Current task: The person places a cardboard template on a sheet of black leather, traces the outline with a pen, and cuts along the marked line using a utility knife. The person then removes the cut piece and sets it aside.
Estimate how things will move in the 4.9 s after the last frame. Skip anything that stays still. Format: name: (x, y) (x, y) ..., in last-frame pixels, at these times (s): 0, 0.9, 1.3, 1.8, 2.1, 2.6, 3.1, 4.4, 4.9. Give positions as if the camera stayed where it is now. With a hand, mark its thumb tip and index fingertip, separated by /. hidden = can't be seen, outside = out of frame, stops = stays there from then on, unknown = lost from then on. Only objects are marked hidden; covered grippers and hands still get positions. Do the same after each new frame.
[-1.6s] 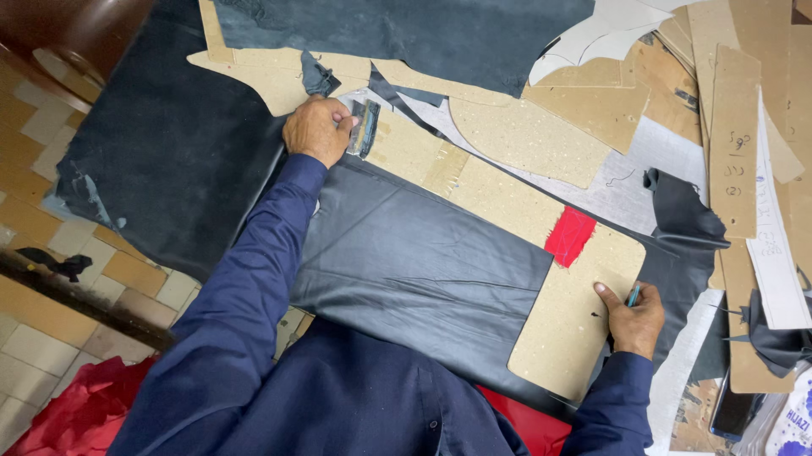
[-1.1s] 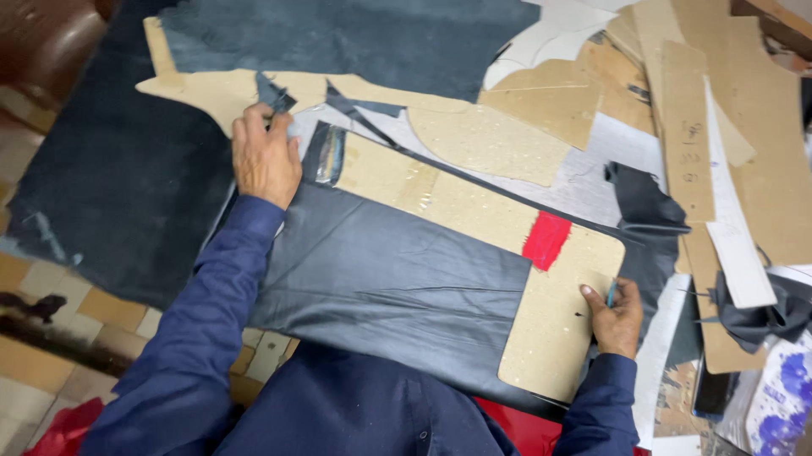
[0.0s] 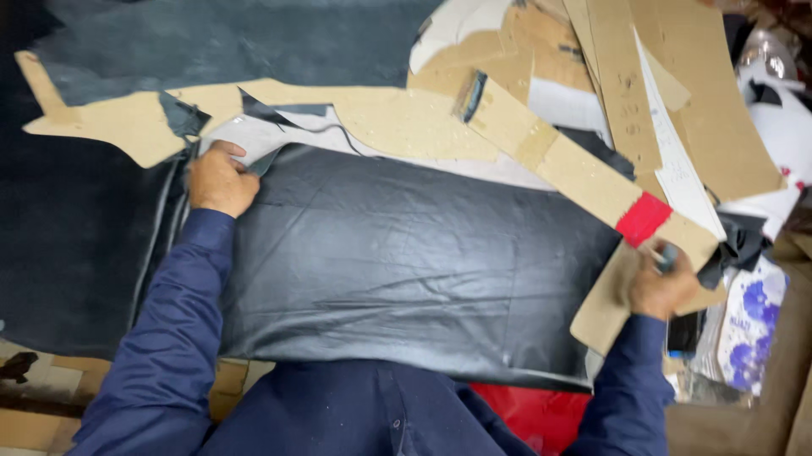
small blue-handled cutting knife: (665, 258) (576, 249) (584, 234) (629, 220) (636, 226) (646, 238) (631, 226) (616, 226) (622, 225)
L-shaped black leather cutout: (469, 203) (423, 208) (415, 206) (448, 193) (455, 195) (467, 198) (453, 197) (477, 206) (478, 219)
long grey-backed leather panel: (228, 44) (228, 44) (228, 44) (228, 44) (228, 44) (228, 44) (228, 44) (228, 44) (250, 24)
left hand: (256, 168)/(236, 156) (255, 172)/(251, 173) (224, 149)/(221, 145) (251, 118)/(251, 125) (480, 355)/(488, 323) (505, 363)/(500, 358) (513, 359)/(510, 348) outside (342, 28)/(344, 14)
right hand: (642, 255)/(660, 249) (552, 251)/(572, 249) (565, 234)/(582, 237) (614, 205)/(628, 218) unknown

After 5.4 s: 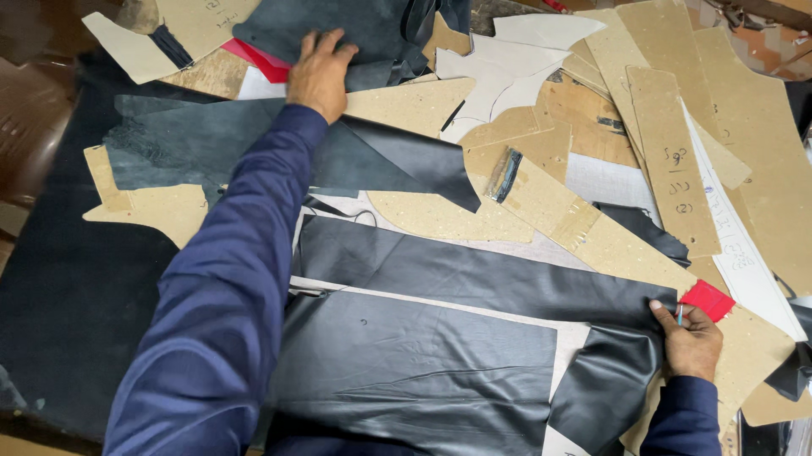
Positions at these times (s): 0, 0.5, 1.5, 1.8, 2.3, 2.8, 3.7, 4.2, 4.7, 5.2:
small blue-handled cutting knife: (680, 313) (679, 314) (680, 313) (680, 313) (678, 312) (679, 314) (679, 312) (680, 312) (625, 342) (552, 382)
L-shaped black leather cutout: (514, 284) (509, 281) (509, 282) (509, 280) (513, 281) (510, 284) (507, 282) (510, 285) (509, 303) (509, 303)
long grey-backed leather panel: (260, 143) (260, 143) (260, 143) (260, 143) (254, 156) (253, 156) (291, 158) (286, 174) stops
bunch of grey-backed leather cut pieces: (343, 32) (348, 10) (337, 48) (335, 49) (335, 49) (335, 49) (335, 49) (369, 54) (410, 207) (465, 408)
left hand: (338, 75)/(359, 43) outside (360, 93)/(363, 61) (378, 161)/(376, 100) (371, 145)/(337, 97) (366, 139)/(329, 102) (354, 121)/(342, 85) (331, 19)/(314, 36) unknown
right hand: (654, 303)/(661, 313) (655, 303)/(662, 315) (656, 301)/(665, 311) (654, 299)/(665, 306) (654, 296)/(663, 306) (655, 298)/(664, 309) (654, 298)/(663, 306) (659, 304)/(670, 307) (623, 330)/(595, 311) (539, 402)/(535, 370)

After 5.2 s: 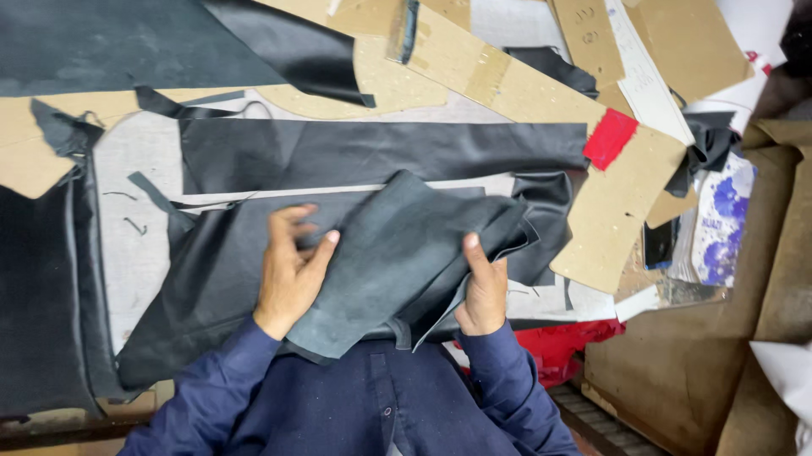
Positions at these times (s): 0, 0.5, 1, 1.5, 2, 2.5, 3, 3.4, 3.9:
small blue-handled cutting knife: (481, 222) (393, 287) (410, 265) (392, 270) (380, 259) (372, 271) (361, 276) (487, 267) (542, 248)
bunch of grey-backed leather cut pieces: (400, 260) (366, 260) (339, 249) (360, 262) (341, 251) (338, 256) (332, 251) (364, 253) (373, 256)
left hand: (332, 236)/(314, 207) (341, 315)/(331, 231) (301, 244)/(295, 219) (341, 269)/(325, 241) (323, 259)/(318, 237) (332, 257)/(334, 261) (302, 252)/(258, 212) (253, 231)/(236, 215) (242, 225)/(223, 217)
right hand: (470, 241)/(465, 218) (360, 291)/(354, 261) (373, 261)/(375, 247) (366, 262)/(362, 259) (344, 258)/(358, 264) (329, 282)/(348, 264) (343, 272)/(350, 268) (468, 258)/(465, 240) (511, 237)/(520, 226)

